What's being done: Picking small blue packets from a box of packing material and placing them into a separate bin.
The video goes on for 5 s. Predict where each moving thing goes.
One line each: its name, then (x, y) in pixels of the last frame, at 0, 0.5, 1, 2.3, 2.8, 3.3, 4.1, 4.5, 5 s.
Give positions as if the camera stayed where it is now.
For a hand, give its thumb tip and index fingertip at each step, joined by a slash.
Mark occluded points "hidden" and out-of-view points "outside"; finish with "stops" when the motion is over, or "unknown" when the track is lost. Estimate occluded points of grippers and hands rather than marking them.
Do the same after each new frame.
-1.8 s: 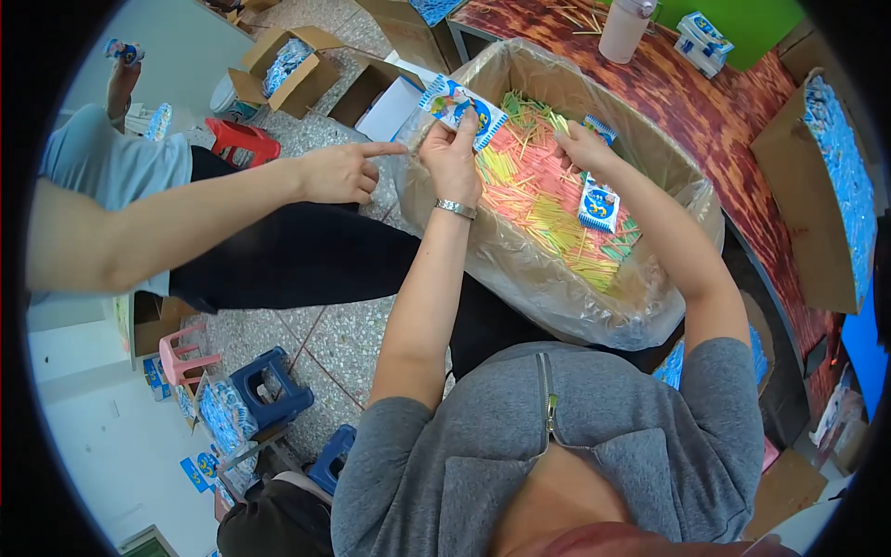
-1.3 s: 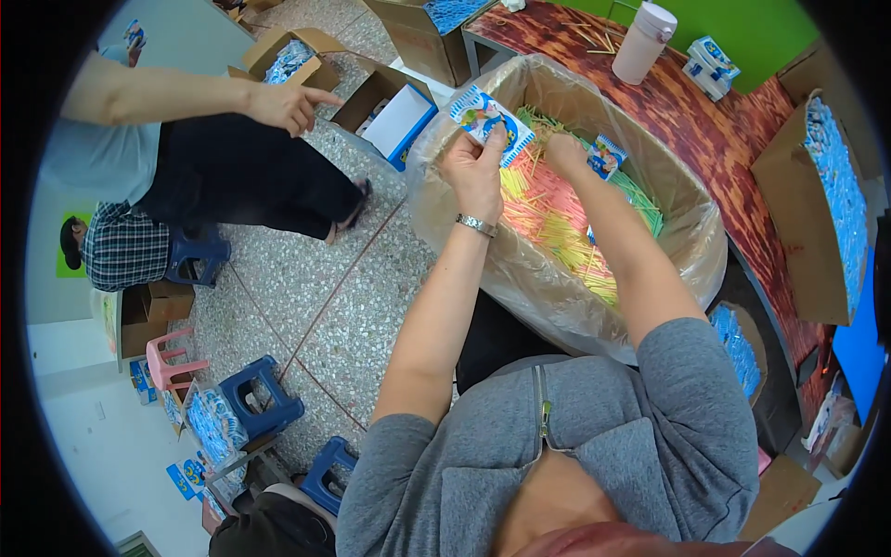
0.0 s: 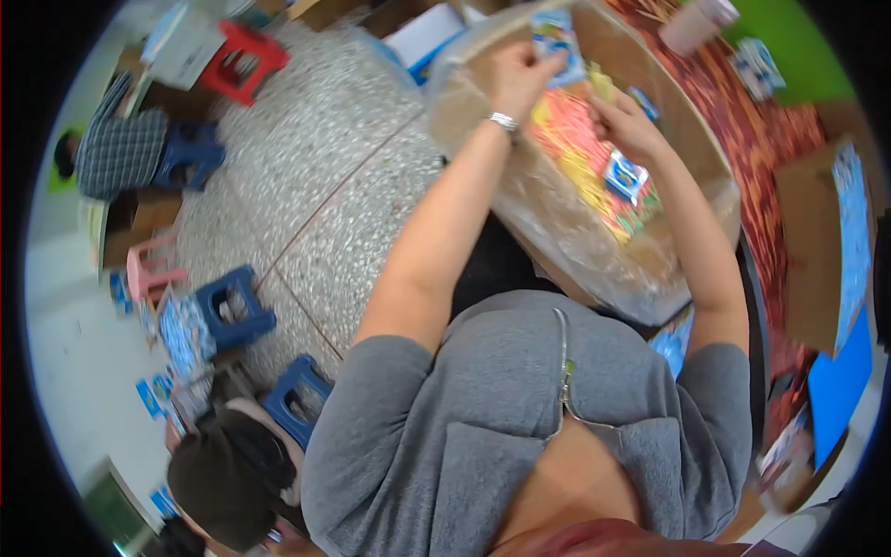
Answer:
blue and white packet: (557, 46) (537, 48) (579, 71) (566, 57) (524, 43) (521, 46) (527, 47) stops
bunch of thin yellow-green sticks: (600, 86) (575, 98) (565, 122) (576, 124) (596, 79) (570, 72) hidden hidden hidden
left hand: (562, 57)/(555, 65) (543, 53)/(543, 44) (578, 77)/(577, 74) (576, 68)/(575, 65) (531, 46)/(530, 43) (527, 47)/(527, 43) (534, 50)/(534, 46) stops
right hand: (589, 97)/(587, 106) (566, 107)/(568, 114) (555, 135)/(563, 139) (572, 132)/(577, 139) (589, 86)/(598, 92) (556, 87)/(564, 84) (562, 97)/(562, 88) stops

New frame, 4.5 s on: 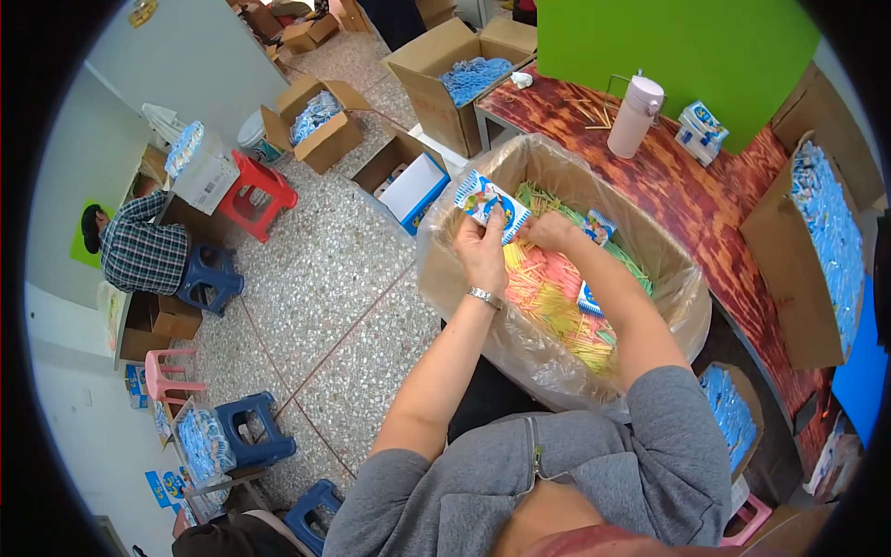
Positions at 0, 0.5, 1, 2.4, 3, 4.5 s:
blue and white packet: (491, 206) (492, 204) (540, 213) (546, 223) (547, 226) (538, 213)
left hand: (495, 210)/(496, 204) (498, 209)/(497, 202) (539, 222)/(539, 219) (549, 234)/(549, 223) (553, 234)/(550, 232) (544, 224)/(538, 232)
right hand: (532, 235)/(526, 228) (534, 237)/(528, 229) (524, 288)/(529, 285) (524, 288)/(525, 273) (526, 289)/(524, 272) (531, 293)/(542, 280)

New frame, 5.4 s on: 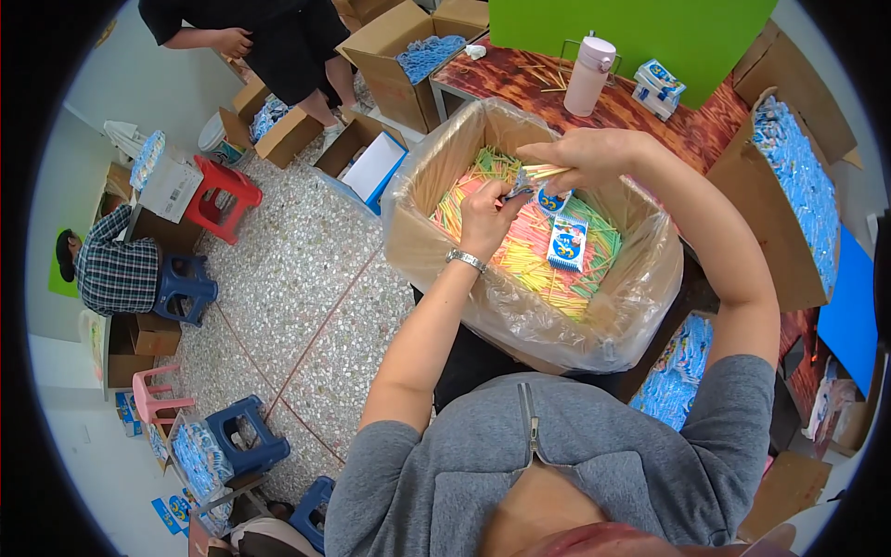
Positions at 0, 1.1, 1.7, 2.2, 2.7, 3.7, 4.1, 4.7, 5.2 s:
blue and white packet: (521, 187) (529, 191) (517, 179) (521, 194) (558, 190) stops
blue and white packet: (567, 242) (567, 242) (567, 242) (567, 242) (567, 242) (567, 242) (567, 242) (571, 234) (507, 178)
left hand: (525, 197)/(512, 196) (530, 200)/(520, 194) (530, 193)/(526, 183) (534, 208)/(528, 199) (504, 181)/(499, 175) (412, 180)/(432, 172) (423, 178)/(440, 171) (450, 172)/(461, 171) (504, 184)/(509, 180)
right hand: (547, 186)/(515, 146) (560, 202)/(544, 171) (526, 181)/(507, 147) (532, 198)/(529, 178) (580, 184)/(578, 170) (498, 171)/(497, 170) (551, 201)/(550, 190) (580, 224)/(583, 219) (499, 161)/(505, 155)

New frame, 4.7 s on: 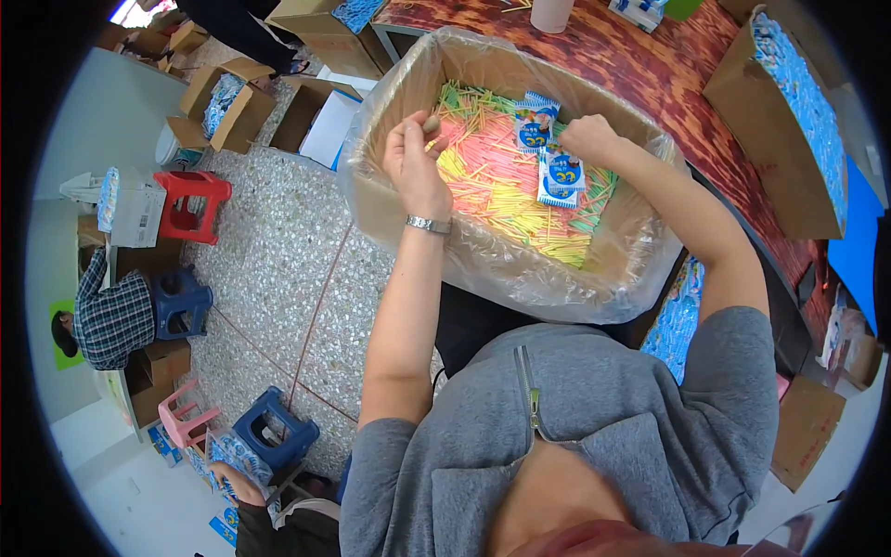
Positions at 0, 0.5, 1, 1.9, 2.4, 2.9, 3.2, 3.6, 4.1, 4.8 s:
blue and white packet: (562, 168) (469, 124) (399, 116) (370, 121) (370, 119) (367, 121) (369, 120) (371, 119) (379, 124) (381, 121)
left hand: (407, 122)/(421, 118) (474, 124)/(480, 117) (413, 111)/(405, 104) (388, 119)/(380, 115) (390, 121)/(381, 114) (391, 119)/(382, 111) (391, 119)/(381, 111) (392, 118)/(380, 111) (376, 126)/(374, 122) (382, 123)/(380, 123)
right hand: (570, 151)/(572, 145) (462, 99)/(469, 91) (441, 100)/(436, 93) (450, 111)/(445, 113) (447, 123)/(444, 120) (463, 101)/(454, 98) (456, 104)/(452, 100) (450, 107)/(451, 105) (438, 117)/(445, 115) (440, 105)/(446, 94)

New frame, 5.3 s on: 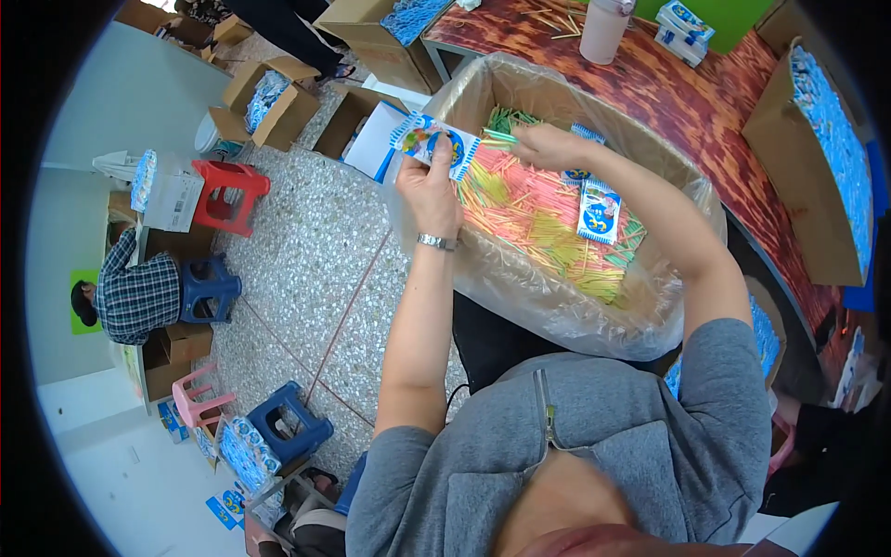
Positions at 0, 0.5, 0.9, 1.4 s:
blue and white packet: (434, 145) (490, 129) (497, 130) (443, 132)
bunch of thin green sticks: (500, 139) (514, 192) (523, 196) (527, 128)
left hand: (442, 140)/(436, 132) (492, 129)/(492, 125) (499, 125)/(499, 120) (449, 126)/(444, 117)
right hand: (515, 147)/(526, 152) (517, 194)/(519, 208) (507, 194)/(510, 213) (524, 142)/(523, 151)

